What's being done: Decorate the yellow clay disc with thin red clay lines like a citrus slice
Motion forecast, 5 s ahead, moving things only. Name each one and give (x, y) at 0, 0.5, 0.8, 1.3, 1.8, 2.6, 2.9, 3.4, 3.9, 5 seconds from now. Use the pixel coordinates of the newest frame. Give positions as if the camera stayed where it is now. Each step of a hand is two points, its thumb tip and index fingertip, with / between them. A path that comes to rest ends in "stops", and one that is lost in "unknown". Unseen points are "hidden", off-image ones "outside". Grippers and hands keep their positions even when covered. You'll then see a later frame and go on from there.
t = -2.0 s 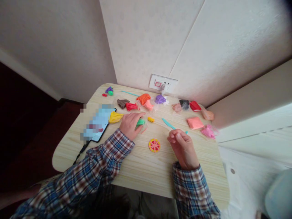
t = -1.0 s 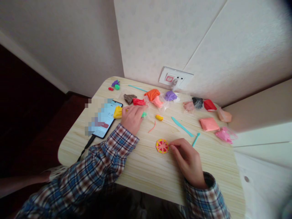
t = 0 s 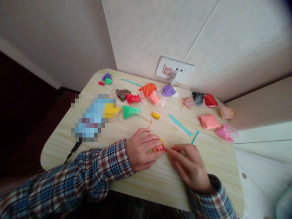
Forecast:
yellow clay disc with red and pink pattern: (159, 147) (159, 148) (159, 147) (160, 146) (160, 146) (164, 151) (164, 150) (163, 150) (161, 147) (159, 144)
left hand: (156, 157)/(165, 153) (155, 162)/(165, 155) (155, 161)/(165, 154) (154, 149)/(161, 146) (155, 153)/(159, 149) (166, 162)/(163, 142) (157, 151)/(160, 139) (161, 182)/(167, 148) (160, 178)/(166, 142) (160, 168)/(166, 141)
right hand: (176, 158)/(165, 149) (176, 158)/(165, 148) (177, 157)/(166, 147) (178, 157)/(167, 148) (191, 153)/(185, 140) (175, 154)/(173, 143) (169, 152)/(167, 150) (180, 144)/(177, 139) (185, 143)/(180, 140) (191, 139)/(184, 137)

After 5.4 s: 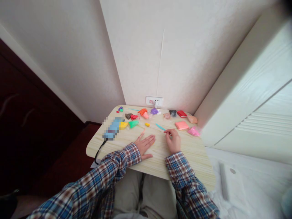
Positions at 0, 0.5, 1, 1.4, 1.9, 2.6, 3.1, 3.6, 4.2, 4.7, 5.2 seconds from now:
yellow clay disc with red and pink pattern: (153, 142) (153, 143) (154, 143) (154, 143) (153, 137) (150, 129) (150, 132) (151, 133) stops
left hand: (154, 157)/(157, 139) (153, 157)/(156, 139) (152, 157)/(156, 139) (153, 156)/(157, 139) (151, 139)/(154, 138) (147, 124)/(150, 128) (150, 129)/(151, 131) (152, 132)/(152, 134) (152, 130)/(152, 133) (151, 129)/(150, 135) (151, 131)/(149, 136)
right hand: (168, 133)/(165, 133) (167, 132)/(164, 132) (169, 132)/(166, 132) (170, 132)/(167, 131) (168, 132)/(165, 133) (153, 129)/(152, 134) (151, 130)/(152, 137) (154, 130)/(154, 137) stops

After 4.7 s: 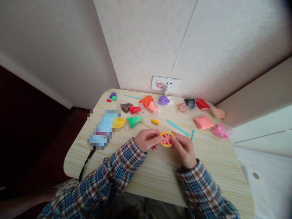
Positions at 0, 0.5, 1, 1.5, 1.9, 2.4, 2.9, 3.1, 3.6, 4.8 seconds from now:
yellow clay disc with red and pink pattern: (167, 139) (167, 140) (166, 141) (166, 142) (165, 143) (163, 146) (162, 145) (161, 144) (160, 145) (164, 148)
right hand: (170, 137)/(170, 148) (170, 139)/(168, 151) (171, 140)/(171, 152) (170, 140)/(172, 153) (169, 140)/(170, 153) (167, 141)/(168, 154) (167, 141)/(168, 154) (166, 143)/(164, 154) (164, 144)/(163, 155) (165, 142)/(168, 154)

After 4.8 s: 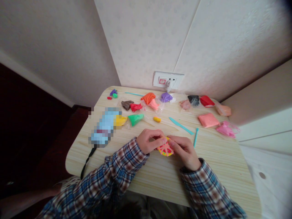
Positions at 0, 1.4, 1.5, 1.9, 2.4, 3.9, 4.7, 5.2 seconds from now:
yellow clay disc with red and pink pattern: (166, 147) (167, 149) (168, 148) (169, 142) (171, 141) (167, 138) stops
left hand: (168, 140)/(161, 147) (168, 142)/(160, 149) (168, 141)/(161, 148) (168, 141)/(159, 147) (169, 142)/(161, 143) (168, 140)/(163, 143) (169, 140)/(166, 142) (169, 140)/(167, 143)
right hand: (168, 141)/(171, 153) (171, 141)/(174, 153) (169, 141)/(173, 153) (173, 136)/(173, 149) (172, 137)/(171, 149) (169, 137)/(165, 147) (167, 139)/(167, 151) (171, 137)/(166, 148)

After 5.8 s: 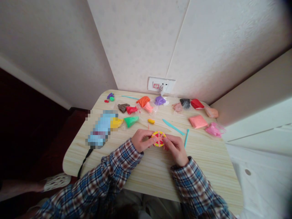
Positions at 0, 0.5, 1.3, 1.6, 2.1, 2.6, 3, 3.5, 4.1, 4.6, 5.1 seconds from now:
yellow clay disc with red and pink pattern: (159, 139) (159, 142) (159, 140) (160, 140) (162, 138) (162, 139) (161, 139) (160, 142) (160, 146) (160, 149) (159, 144)
left hand: (160, 138)/(160, 143) (159, 138)/(154, 147) (159, 137)/(155, 142) (159, 138)/(153, 144) (161, 142)/(159, 146) (162, 141)/(159, 147) (161, 141)/(160, 146) (160, 142)/(159, 148) (161, 143)/(153, 149) (160, 143)/(152, 149) (159, 139)/(152, 146)
right hand: (163, 138)/(162, 150) (164, 138)/(162, 150) (163, 139)/(163, 151) (164, 139)/(163, 151) (162, 141)/(162, 152) (160, 143)/(162, 156) (161, 142)/(160, 153) (163, 141)/(163, 153) (162, 142)/(165, 153) (159, 144)/(158, 154) (161, 140)/(164, 152)

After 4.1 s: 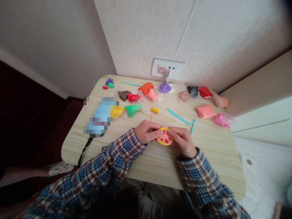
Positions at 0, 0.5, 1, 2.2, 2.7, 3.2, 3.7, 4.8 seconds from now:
yellow clay disc with red and pink pattern: (164, 136) (164, 139) (163, 134) (160, 135) (159, 134) stops
left hand: (166, 133)/(157, 139) (165, 133)/(156, 139) (165, 128)/(156, 136) (156, 148)/(162, 135) (153, 147)/(160, 136) (151, 145)/(158, 137) (147, 131)/(151, 131) (145, 128)/(149, 128)
right hand: (167, 131)/(170, 144) (164, 133)/(162, 144) (166, 129)/(169, 142) (170, 137)/(164, 132) (171, 140)/(161, 130) (170, 140)/(161, 130) (180, 134)/(171, 130) (176, 103)/(171, 100)

